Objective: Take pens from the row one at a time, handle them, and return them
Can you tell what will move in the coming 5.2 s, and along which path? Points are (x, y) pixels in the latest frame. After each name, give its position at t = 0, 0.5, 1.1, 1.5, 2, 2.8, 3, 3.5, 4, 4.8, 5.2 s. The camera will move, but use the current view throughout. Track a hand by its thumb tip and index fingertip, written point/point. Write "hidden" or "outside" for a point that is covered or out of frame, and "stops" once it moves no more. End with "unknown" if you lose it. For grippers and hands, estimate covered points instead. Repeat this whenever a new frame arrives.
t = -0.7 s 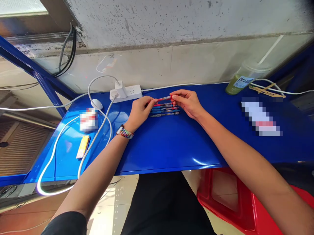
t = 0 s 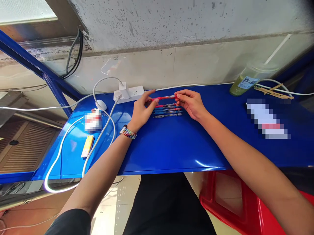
left hand: (158, 97)/(157, 97) (151, 92)/(152, 104) (149, 95)/(150, 93) (150, 96)/(151, 95) (153, 93)/(153, 108) (161, 102)/(157, 88) (156, 95)/(160, 94) (159, 100)/(160, 100) (160, 102)/(160, 98) (158, 98)/(157, 95) (159, 98)/(157, 95)
right hand: (174, 95)/(176, 94) (177, 93)/(179, 92) (186, 87)/(188, 92) (186, 87)/(189, 92) (174, 94)/(176, 95) (174, 93)/(176, 95) (173, 94)/(175, 95) (173, 94)/(175, 96) (178, 90)/(175, 92) (183, 90)/(179, 87) (183, 89)/(181, 87)

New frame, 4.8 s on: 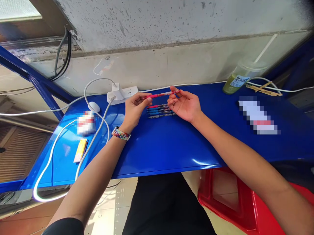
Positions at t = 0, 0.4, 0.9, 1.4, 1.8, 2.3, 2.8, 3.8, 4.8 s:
red pen: (162, 95) (162, 94) (163, 95) (163, 93) (161, 94) (162, 95) (162, 93) (162, 95) (162, 102)
left hand: (153, 99)/(151, 96) (153, 99)/(152, 97) (154, 99)/(152, 96) (153, 98)/(151, 96) (153, 99)/(152, 97) (155, 100)/(153, 98) (152, 98)/(151, 97) (153, 99)/(152, 97) (149, 104)/(153, 100)
right hand: (177, 91)/(173, 87) (177, 90)/(175, 87) (178, 92)/(177, 88) (179, 89)/(175, 87) (176, 90)/(174, 88) (179, 89)/(174, 86) (177, 90)/(173, 86) (176, 89)/(175, 88) (173, 100)/(168, 101)

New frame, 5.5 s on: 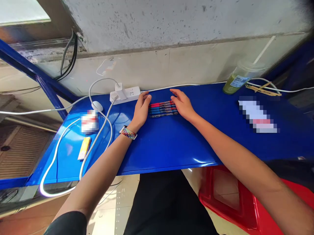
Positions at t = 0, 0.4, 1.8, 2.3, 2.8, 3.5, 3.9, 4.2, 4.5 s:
red pen: (162, 104) (161, 104) (164, 116) stops
black pen: (164, 115) (162, 116) (163, 136) (162, 98) (162, 100) (162, 98) (160, 98) (161, 95) (161, 95)
red pen: (163, 106) (161, 107) (164, 119) stops
blue pen: (163, 110) (162, 110) (164, 124) stops
blue pen: (163, 112) (162, 113) (164, 128) stops
left hand: (150, 96)/(150, 94) (149, 94)/(154, 97) (156, 111)/(160, 110) (158, 96)/(158, 99) (155, 101)/(154, 106) (154, 98)/(154, 102) (148, 94)/(150, 107) (148, 97)/(148, 97) (147, 99)/(147, 96)
right hand: (171, 98)/(166, 92) (169, 100)/(164, 96) (169, 137)/(166, 136) (167, 98)/(170, 99) (170, 99)/(171, 98) (170, 98)/(170, 97) (170, 97)/(171, 96) (174, 92)/(175, 93) (176, 92)/(177, 93)

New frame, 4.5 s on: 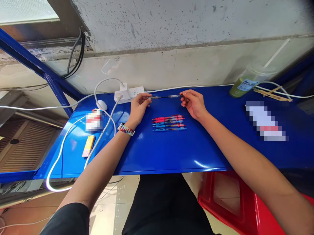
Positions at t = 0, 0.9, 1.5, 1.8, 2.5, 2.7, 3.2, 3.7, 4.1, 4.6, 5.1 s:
left hand: (151, 100)/(151, 96) (152, 99)/(151, 96) (152, 93)/(150, 101) (150, 91)/(151, 104) (151, 92)/(152, 104) (154, 93)/(154, 106) (158, 98)/(158, 99) (160, 105)/(158, 96) (159, 105)/(160, 103) (160, 103)/(161, 101) (159, 102)/(159, 98)
right hand: (181, 94)/(181, 95) (181, 91)/(183, 95) (183, 97)/(184, 93) (184, 96)/(183, 92) (181, 89)/(183, 96) (179, 91)/(180, 97) (175, 93)/(177, 99) (174, 93)/(176, 99) (174, 93)/(177, 99) (173, 94)/(175, 99) (179, 95)/(177, 93)

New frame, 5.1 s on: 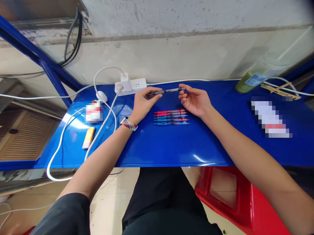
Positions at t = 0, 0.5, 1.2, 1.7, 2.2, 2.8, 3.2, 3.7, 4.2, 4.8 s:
black pen: (167, 91) (168, 91) (169, 91) (169, 91) (169, 91) (168, 95) (171, 103) (172, 109) stops
left hand: (162, 95)/(162, 91) (162, 95)/(161, 91) (163, 95)/(161, 91) (164, 96)/(162, 92) (164, 96)/(161, 92) (164, 98)/(160, 96) (167, 105)/(167, 105) (167, 109)/(168, 109) (169, 110)/(168, 109) (169, 112)/(168, 109)
right hand: (183, 88)/(181, 85) (185, 88)/(184, 86) (186, 86)/(181, 90) (187, 86)/(182, 88) (184, 86)/(181, 89) (178, 93)/(179, 92) (179, 103)/(179, 102) (179, 108)/(179, 108) (179, 108)/(178, 109) (176, 112)/(174, 109)

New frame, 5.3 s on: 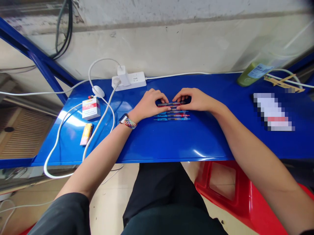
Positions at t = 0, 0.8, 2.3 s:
left hand: (170, 109)/(168, 104) (159, 89)/(161, 93) (154, 90)/(156, 93)
right hand: (176, 109)/(173, 103) (181, 91)/(176, 91) (187, 86)/(183, 86)

